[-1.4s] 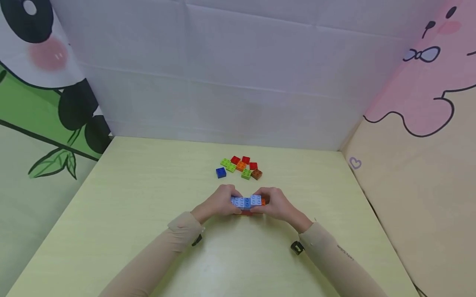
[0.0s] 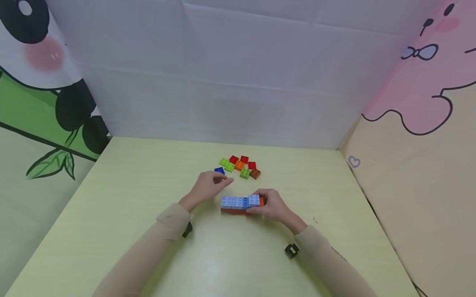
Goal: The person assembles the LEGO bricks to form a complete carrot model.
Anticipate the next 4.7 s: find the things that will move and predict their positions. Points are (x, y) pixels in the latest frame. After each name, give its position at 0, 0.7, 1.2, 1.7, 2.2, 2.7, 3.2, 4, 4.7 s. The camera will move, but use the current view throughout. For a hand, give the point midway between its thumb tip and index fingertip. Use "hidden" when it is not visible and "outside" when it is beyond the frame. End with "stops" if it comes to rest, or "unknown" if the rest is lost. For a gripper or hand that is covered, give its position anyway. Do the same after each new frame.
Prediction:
dark blue LEGO brick: (219, 170) (219, 171) (219, 172) (222, 177) (226, 182) (230, 191) (232, 196) stops
left hand: (225, 181) (213, 171) (217, 172) (219, 176) (223, 183) (228, 192) (230, 198) stops

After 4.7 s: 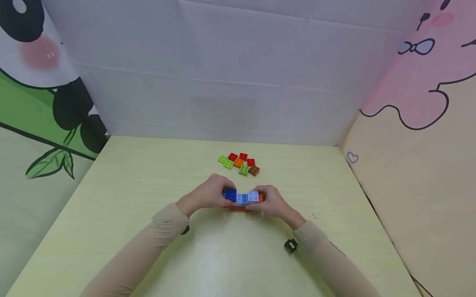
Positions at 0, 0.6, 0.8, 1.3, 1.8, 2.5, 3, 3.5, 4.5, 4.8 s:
right hand: (241, 200) (241, 200) (241, 200) (241, 200) (241, 200) (241, 200) (240, 199) (250, 178) (246, 170) (248, 172)

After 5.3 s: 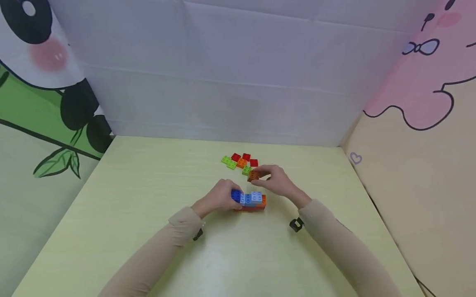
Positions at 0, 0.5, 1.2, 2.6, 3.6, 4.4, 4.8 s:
brown LEGO brick: (254, 176) (247, 189) (246, 195) stops
right hand: (245, 177) (238, 190) (238, 197) (236, 199) (242, 177) (241, 169) (240, 170)

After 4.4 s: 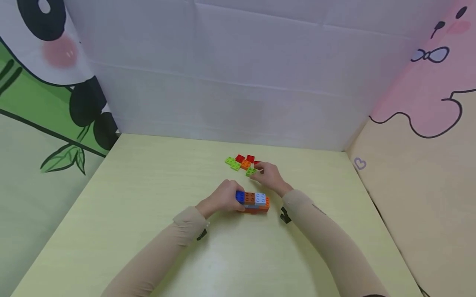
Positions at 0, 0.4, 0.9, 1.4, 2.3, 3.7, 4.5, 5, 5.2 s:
lime green LEGO brick: (251, 172) (251, 172) (251, 174) (255, 176) (258, 181) (257, 194) stops
right hand: (245, 171) (244, 171) (244, 173) (246, 175) (250, 182) (249, 195) stops

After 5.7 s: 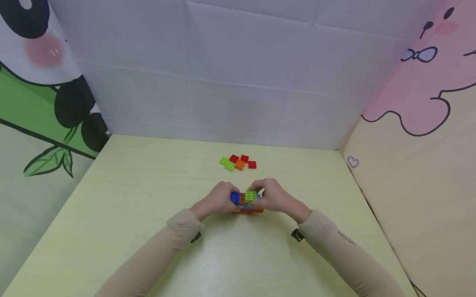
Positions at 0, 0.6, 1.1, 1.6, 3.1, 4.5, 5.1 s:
orange LEGO brick: (239, 165) (239, 165) (239, 165) (239, 165) (241, 169) (237, 179) (238, 188)
left hand: (234, 204) (235, 204) (235, 205) (237, 186) (235, 168) (233, 180) (234, 188)

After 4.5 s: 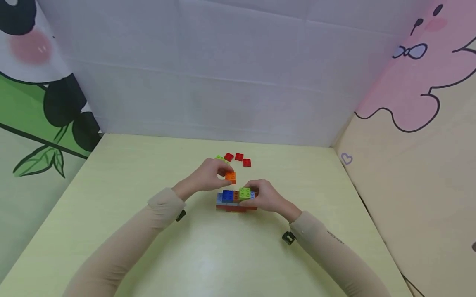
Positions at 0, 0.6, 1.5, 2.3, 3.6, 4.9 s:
orange LEGO brick: (231, 177) (232, 186) (233, 192) stops
left hand: (227, 178) (228, 186) (230, 193) (230, 195) stops
right hand: (234, 198) (234, 198) (233, 198) (234, 197) (234, 198) (245, 189)

